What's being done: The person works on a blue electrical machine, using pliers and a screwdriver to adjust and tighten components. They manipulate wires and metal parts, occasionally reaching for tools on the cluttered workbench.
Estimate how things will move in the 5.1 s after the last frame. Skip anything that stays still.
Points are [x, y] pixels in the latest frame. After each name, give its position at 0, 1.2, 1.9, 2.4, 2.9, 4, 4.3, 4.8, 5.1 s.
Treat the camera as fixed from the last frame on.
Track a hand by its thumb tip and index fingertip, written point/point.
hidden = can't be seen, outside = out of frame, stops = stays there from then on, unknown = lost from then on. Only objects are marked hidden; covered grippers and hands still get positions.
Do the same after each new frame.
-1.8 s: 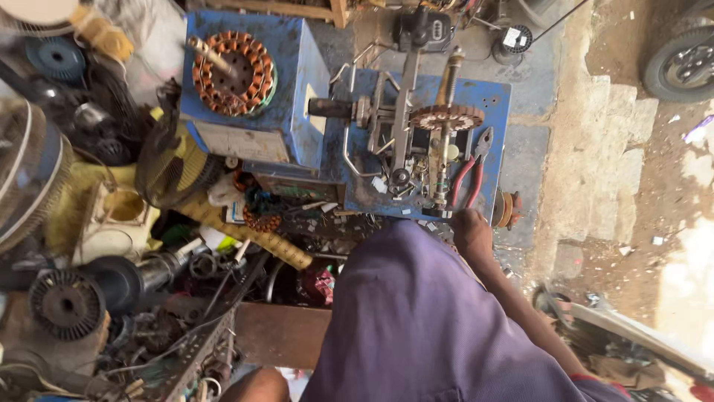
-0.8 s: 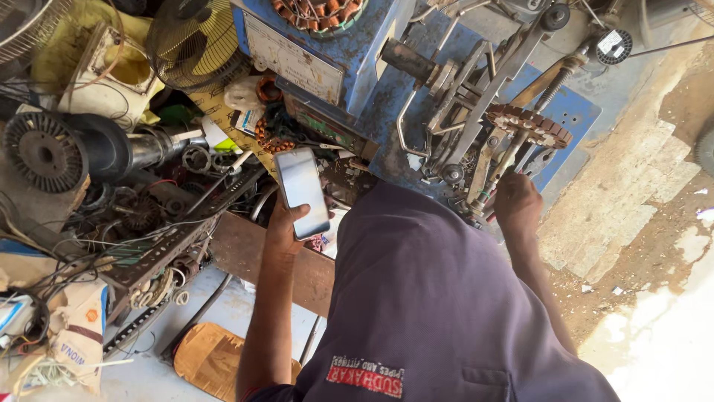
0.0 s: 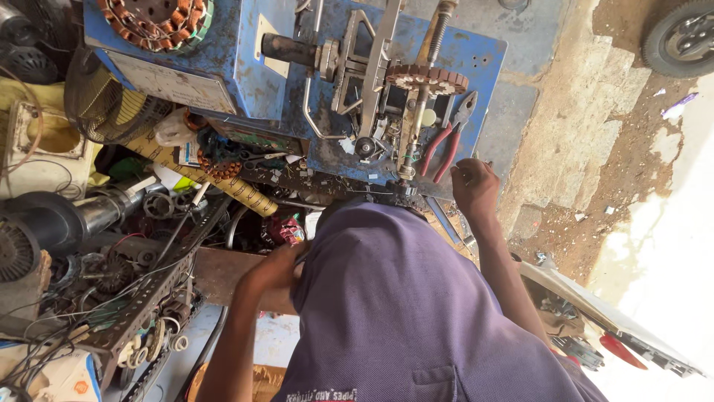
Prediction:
small steel wrench: hidden hidden hidden hidden [319, 162] hidden hidden [299, 94] [312, 97]
left hand: [305, 285]/[315, 244] [324, 253]/[321, 242] [343, 106]/[343, 109] [342, 119]/[343, 122] [298, 168]/[295, 166] [320, 139]/[312, 107] [326, 137]/[323, 115] [311, 91]/[312, 91] [326, 100]/[322, 91]
right hand: [454, 170]/[459, 166] [454, 183]/[458, 179] [471, 179]/[479, 175] [471, 182]/[479, 178] [457, 145]/[465, 138] [344, 137]/[340, 110] [336, 137]/[334, 103] [340, 132]/[347, 105] [342, 130]/[347, 116]

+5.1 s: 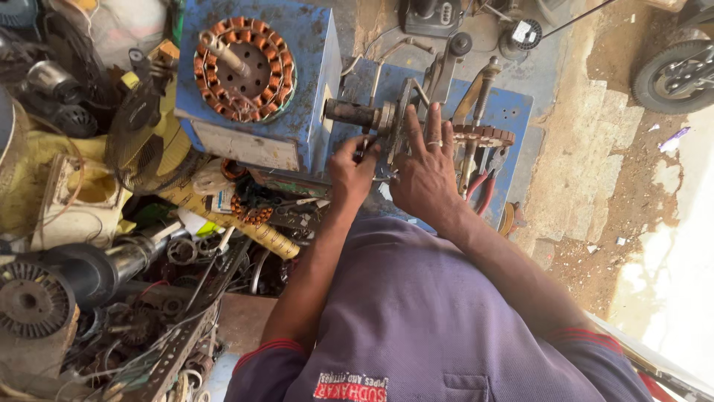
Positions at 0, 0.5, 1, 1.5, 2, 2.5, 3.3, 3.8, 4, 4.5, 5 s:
small steel wrench: [364, 146] [375, 154] [374, 89] [419, 81] hidden hidden hidden hidden hidden hidden hidden
angled metal guide bracket: hidden hidden [540, 154] [521, 109] stops
bent-rod winding arm: [366, 159] [366, 159] [366, 159] [366, 159] [366, 159] [366, 159] [366, 159] [366, 159] [366, 159] [373, 154] [363, 145]
left hand: [377, 149]/[373, 140] [386, 153]/[381, 162] [395, 82]/[388, 89] [428, 78]/[416, 88] [412, 44]/[399, 52] [385, 76]/[381, 72] [394, 101]/[392, 97] [416, 97]/[412, 86] [423, 103]/[425, 89] [394, 102]/[390, 97] [416, 92]/[410, 83]
right hand: [399, 177]/[401, 164] [401, 187]/[405, 177] [537, 156]/[534, 155] [510, 117]/[520, 116] [535, 139]/[546, 130] [546, 185]/[553, 177] [525, 195]/[528, 191] [522, 195]/[525, 190] [525, 197]/[527, 192] [513, 192]/[516, 186] [508, 193]/[512, 186]

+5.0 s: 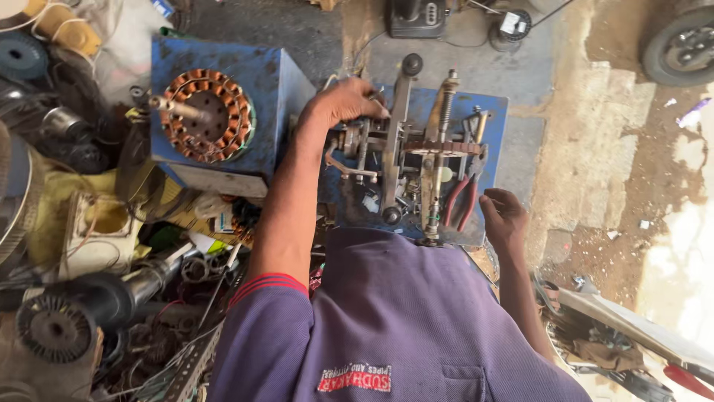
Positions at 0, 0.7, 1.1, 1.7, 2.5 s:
small steel wrench: hidden hidden [336, 236] [348, 195] hidden
angled metal guide bracket: [377, 107] [440, 245] [478, 211] [482, 213] [461, 257]
bent-rod winding arm: [335, 163] [329, 181] [329, 181] [329, 181] hidden
left hand: [382, 108]/[378, 100] [443, 250]/[453, 233] [345, 242]/[340, 227] [351, 205]/[340, 181] [360, 200]/[352, 184]
right hand: [484, 200]/[489, 193] [455, 261]/[440, 214] [466, 213]/[467, 209] [467, 211]/[478, 209] [456, 256]/[464, 253]

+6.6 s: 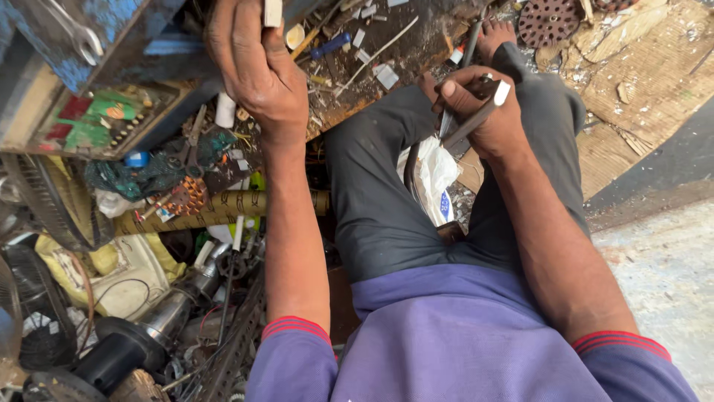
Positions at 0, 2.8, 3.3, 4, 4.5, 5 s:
angled metal guide bracket: [480, 112] [499, 101] [490, 104] [489, 101] [474, 116] [485, 107]
metal guide bracket with rod: hidden hidden hidden hidden [454, 85] [469, 78]
right hand: [447, 85]/[445, 87] [471, 77]/[461, 81] [463, 79]/[455, 82] [462, 76]/[454, 77] [448, 106]/[441, 60] [450, 87]/[447, 66]

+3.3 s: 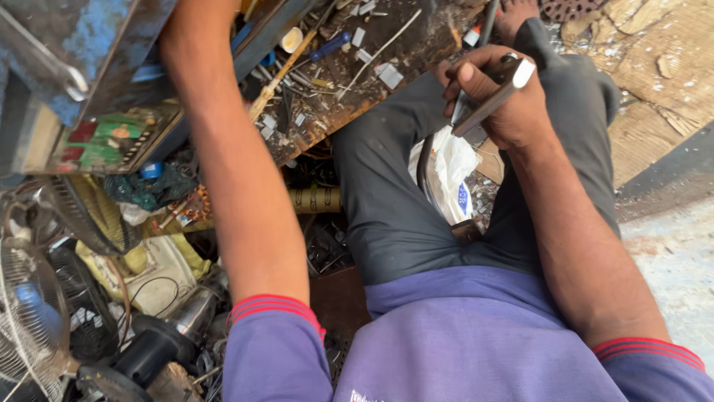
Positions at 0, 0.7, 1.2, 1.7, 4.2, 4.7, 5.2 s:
angled metal guide bracket: [496, 95] [496, 91] [478, 110] [491, 98] [503, 109] [504, 106] [496, 113]
metal guide bracket with rod: hidden hidden [451, 79] [469, 69] [514, 72] [519, 66] [507, 73]
right hand: [465, 68]/[457, 71] [463, 65]/[456, 65] [447, 101]/[439, 49] [452, 77]/[448, 53] [477, 74]/[468, 17] [474, 72]/[465, 30] [467, 81]/[461, 18]

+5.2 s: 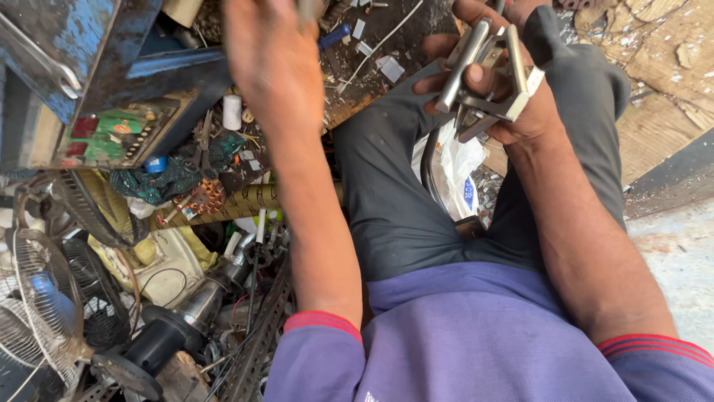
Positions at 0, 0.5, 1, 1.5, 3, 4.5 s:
angled metal guide bracket: [504, 109] [508, 110] [527, 111] [525, 108] [504, 112] [485, 154]
metal guide bracket with rod: [514, 67] [518, 69] [542, 69] [536, 68] [516, 72] hidden
polished steel guide bracket: [463, 65] [466, 74] [473, 98] [469, 97] [458, 99] [441, 124]
wide metal guide bracket: [308, 11] [408, 51] [457, 61] [453, 63] [436, 75] hidden
U-shaped steel guide bracket: hidden hidden hidden hidden outside [388, 117]
left hand: [275, 8]/outside [409, 100]/[411, 75] outside outside outside [396, 144]/[398, 133]
right hand: [472, 78]/[463, 11] [484, 84]/[470, 29] [497, 78]/[471, 13] [490, 80]/[471, 10] [472, 85]/[456, 0] [467, 143]/[451, 72]

